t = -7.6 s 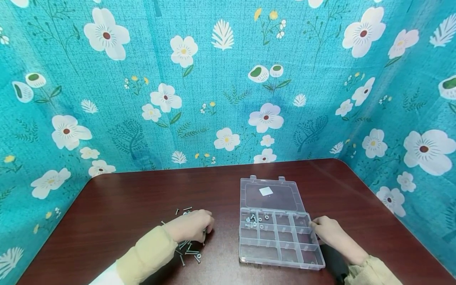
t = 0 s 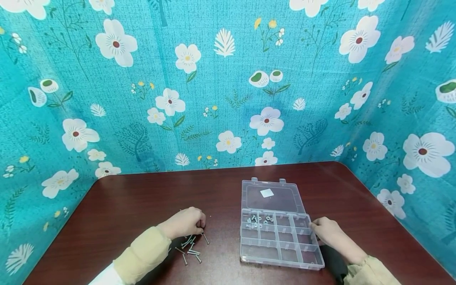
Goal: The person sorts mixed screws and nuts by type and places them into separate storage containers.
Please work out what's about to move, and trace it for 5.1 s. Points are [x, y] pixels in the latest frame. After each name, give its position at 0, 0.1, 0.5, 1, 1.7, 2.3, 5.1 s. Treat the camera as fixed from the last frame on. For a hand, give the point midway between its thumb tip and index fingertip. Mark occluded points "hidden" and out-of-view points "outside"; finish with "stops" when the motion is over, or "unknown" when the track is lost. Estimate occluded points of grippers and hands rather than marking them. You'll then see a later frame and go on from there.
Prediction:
small silver hex nut: hidden hidden [204, 231] [227, 230] [262, 214] hidden hidden
small silver hex nut: hidden hidden hidden [188, 214] [188, 214] hidden [199, 219]
left hand: [205, 230] [205, 231] [206, 235] [230, 231] [265, 215] [253, 207] [201, 222]

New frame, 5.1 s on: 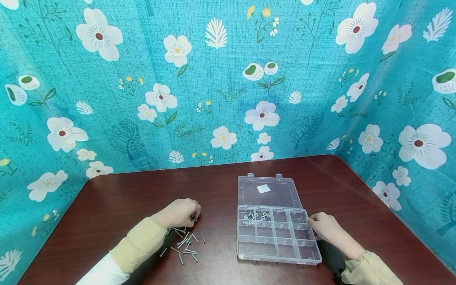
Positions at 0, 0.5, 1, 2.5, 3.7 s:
small silver hex nut: [194, 219] [217, 215] [247, 211] hidden hidden
left hand: [197, 221] [219, 216] [248, 211] [216, 214] [196, 222]

